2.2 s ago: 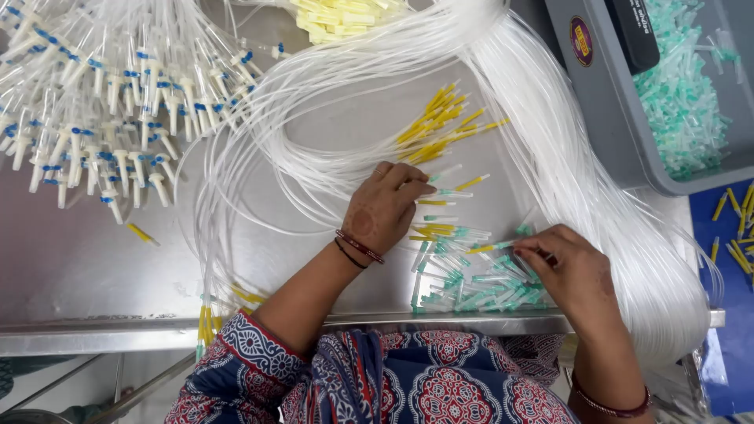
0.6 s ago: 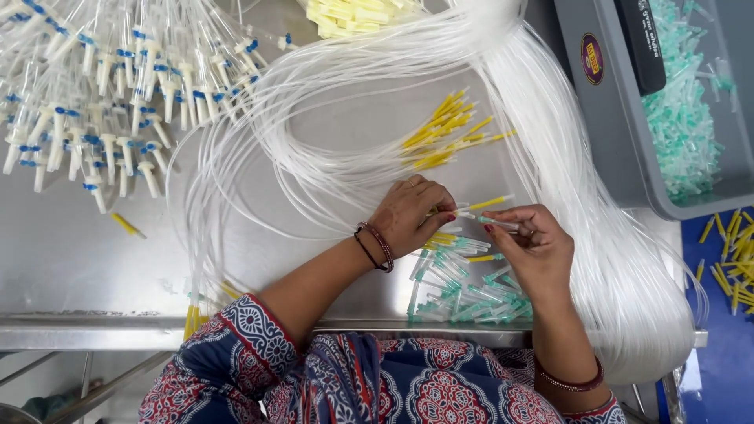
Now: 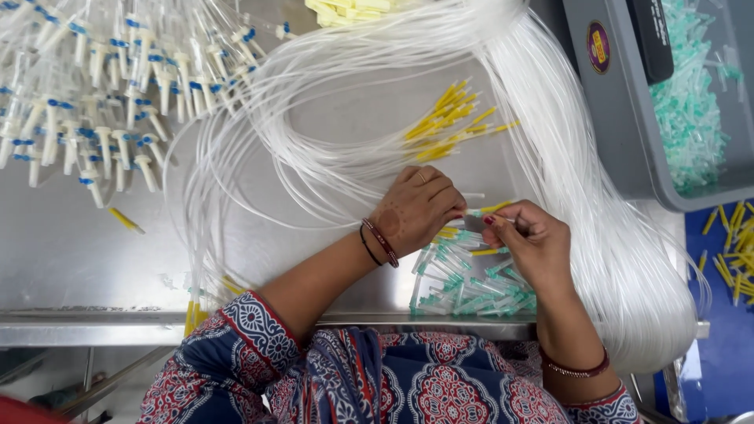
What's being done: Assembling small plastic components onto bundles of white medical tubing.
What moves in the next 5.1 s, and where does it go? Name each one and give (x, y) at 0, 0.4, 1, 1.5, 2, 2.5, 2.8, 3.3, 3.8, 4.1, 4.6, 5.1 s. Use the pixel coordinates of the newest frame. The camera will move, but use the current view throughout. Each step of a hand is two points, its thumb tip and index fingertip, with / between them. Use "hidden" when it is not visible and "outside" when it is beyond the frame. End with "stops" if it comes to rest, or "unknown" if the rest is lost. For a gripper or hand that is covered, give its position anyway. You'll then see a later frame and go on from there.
small bunch of clear tubes with yellow ends and capped needles: (445, 232) (445, 232) (445, 232) (426, 224) (435, 222) (447, 195) (447, 199) (244, 309) (228, 344) stops
green needle hub with clear cap: (481, 213) (459, 210) (459, 210) (459, 210) (463, 200) (477, 164) hidden hidden hidden hidden hidden hidden
green needle hub with clear cap: hidden (514, 273) (521, 222) (515, 254) (510, 260) (510, 261) (515, 258) (498, 256) (509, 244) (512, 237) (501, 230) (510, 250)
left hand: (463, 216)/(457, 209) (454, 205)/(464, 189) (420, 189)/(428, 179) (385, 225)/(389, 211) (393, 219)/(389, 208) (395, 203)/(389, 186) (394, 203)/(385, 189) (232, 268)/(260, 257) (147, 247)/(190, 229) (211, 290)/(250, 268) (284, 379)/(273, 375) outside/(289, 421)
right hand: (493, 219)/(492, 217) (519, 279)/(519, 269) (521, 234)/(528, 219) (518, 268)/(519, 248) (511, 271)/(516, 255) (514, 272)/(517, 255) (516, 269)/(521, 251) (504, 266)/(504, 253) (513, 259)/(509, 238) (515, 253)/(520, 244) (503, 243)/(508, 232) (515, 255)/(519, 243)

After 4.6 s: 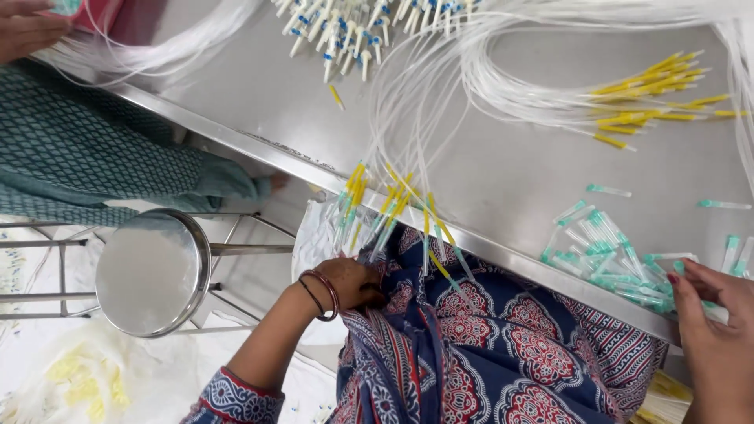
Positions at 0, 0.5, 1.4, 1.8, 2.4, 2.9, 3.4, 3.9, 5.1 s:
bundle of white tubes with yellow ends: (636, 99) (636, 99) (704, 112) (725, 124) (700, 127) (678, 145) (680, 149) (691, 149) (726, 147)
green needle hub with clear cap: (680, 269) (684, 293) (707, 300) (713, 301) (716, 297) (716, 298) (721, 298) (726, 301) hidden
left hand: (380, 298)/(371, 291) (384, 316)/(386, 314) outside/(733, 54) (753, 116)/(746, 81) (657, 170)/(643, 140) (623, 205)/(633, 178) (615, 189)/(619, 181) (631, 201)/(634, 174) (637, 178)/(660, 159)
right hand: (675, 285)/(689, 275) (689, 303)/(702, 291) (707, 322)/(726, 301) (712, 322)/(728, 299) (715, 315)/(732, 294) (709, 315)/(730, 292) (718, 318)/(735, 295) (721, 320)/(742, 298) outside

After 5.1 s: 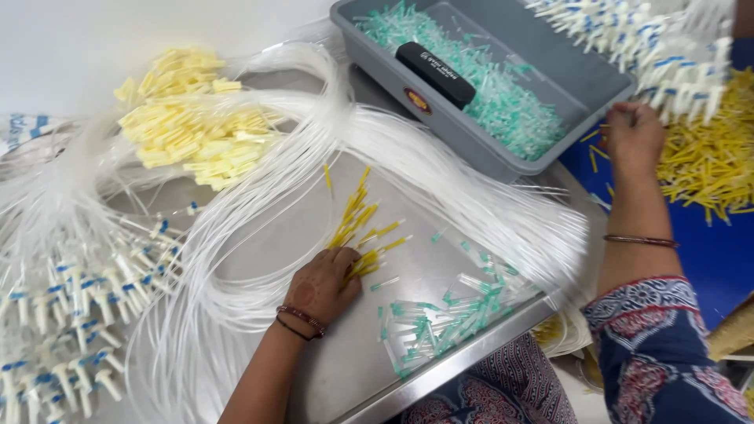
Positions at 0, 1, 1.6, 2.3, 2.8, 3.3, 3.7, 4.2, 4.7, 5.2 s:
grey plastic bin of green-hubbed needles: (483, 77) (493, 64) (503, 63) (501, 75) (508, 84) stops
right hand: (610, 110)/(614, 107) (583, 88)/(589, 85) (588, 86)/(592, 78) (586, 130)/(588, 129) (512, 224)/(509, 224) unknown

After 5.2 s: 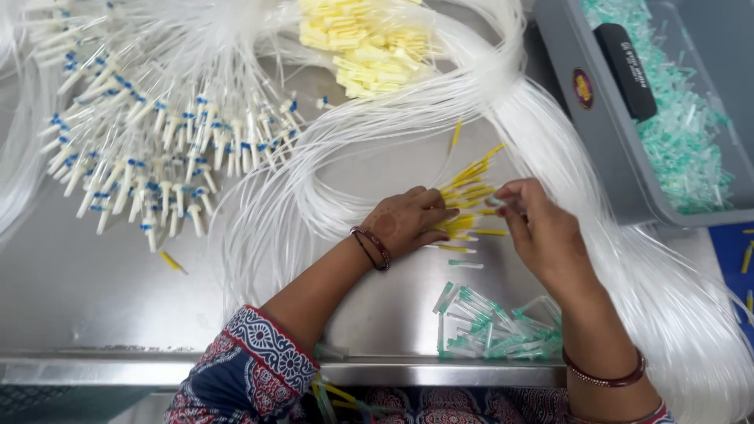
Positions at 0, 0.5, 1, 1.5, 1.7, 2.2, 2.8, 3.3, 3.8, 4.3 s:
green needle hub with clear cap: (497, 204) (472, 225) (468, 222) (445, 170) stops
green needle hub with clear cap: (465, 264) (465, 264) (465, 264) (465, 264) (458, 258) (485, 255) (476, 256) (478, 258) (478, 258) hidden
green needle hub with clear cap: hidden hidden hidden hidden hidden hidden hidden hidden (511, 290) (470, 258)
left hand: (446, 238)/(456, 214) (441, 232)/(441, 225) (453, 222)/(452, 216) (454, 249)/(452, 239) (457, 254)/(458, 242) (463, 268)/(463, 255) (463, 258)/(464, 247) (457, 243)/(456, 239) (447, 260)/(449, 246) (449, 256)/(443, 248)
right hand: (504, 209)/(502, 194) (472, 234)/(468, 214) (477, 226)/(473, 217) (477, 275)/(474, 264) (467, 273)/(470, 263) (497, 265)/(498, 254) (492, 264)/(485, 249) (525, 272)/(523, 254) (523, 297)/(523, 286) (479, 266)/(475, 253)

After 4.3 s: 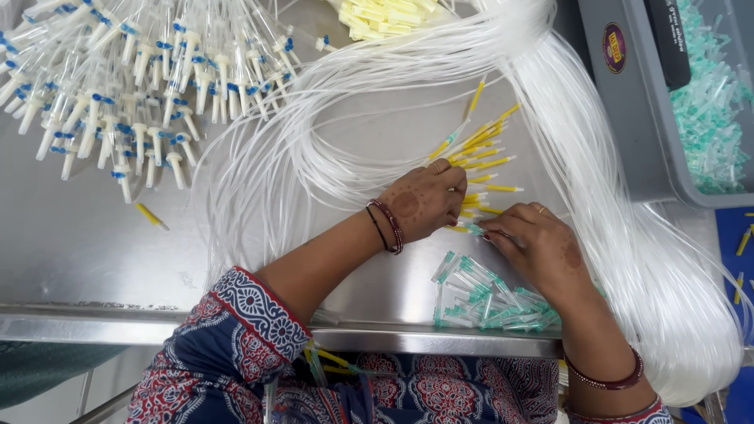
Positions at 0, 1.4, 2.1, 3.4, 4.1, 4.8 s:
green needle hub with clear cap: hidden (552, 272) (501, 227) (496, 233) stops
green needle hub with clear cap: hidden hidden hidden (587, 263) (526, 223) (496, 215)
left hand: (455, 227)/(449, 218) (470, 223)/(472, 214) (479, 228)/(477, 220) (476, 211)/(478, 191) (478, 211)/(472, 200) (477, 220)/(469, 209)
right hand: (487, 239)/(484, 225) (555, 279)/(557, 269) (510, 232)/(512, 222) (590, 260)/(593, 249) (529, 235)/(532, 221) (508, 225)/(511, 210)

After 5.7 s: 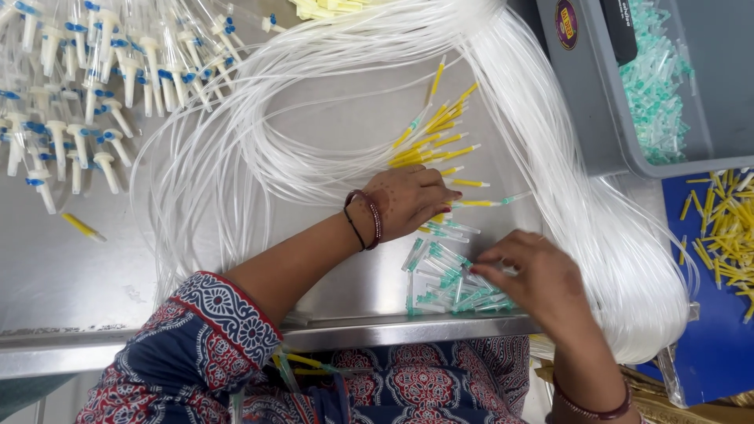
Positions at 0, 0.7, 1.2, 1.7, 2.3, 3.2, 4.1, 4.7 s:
green needle hub with clear cap: (471, 267) (464, 215) (462, 217) hidden hidden hidden hidden hidden
green needle hub with clear cap: hidden hidden hidden (499, 270) (479, 223) (453, 208) (462, 206) hidden
green needle hub with clear cap: hidden hidden hidden hidden hidden hidden (494, 270) (473, 231)
left hand: (447, 210)/(457, 197) (445, 214)/(449, 205) (438, 213)/(453, 205) (448, 217)/(451, 207) (438, 215)/(450, 198) (443, 213)/(441, 200) (441, 220)/(434, 212) (445, 235)/(439, 230)
right hand: (482, 263)/(489, 256) (474, 219)/(477, 205) (478, 221)/(474, 209) (510, 267)/(506, 255) (484, 234)/(487, 219) (463, 217)/(458, 203) (502, 257)/(504, 250) (484, 242)/(480, 225)

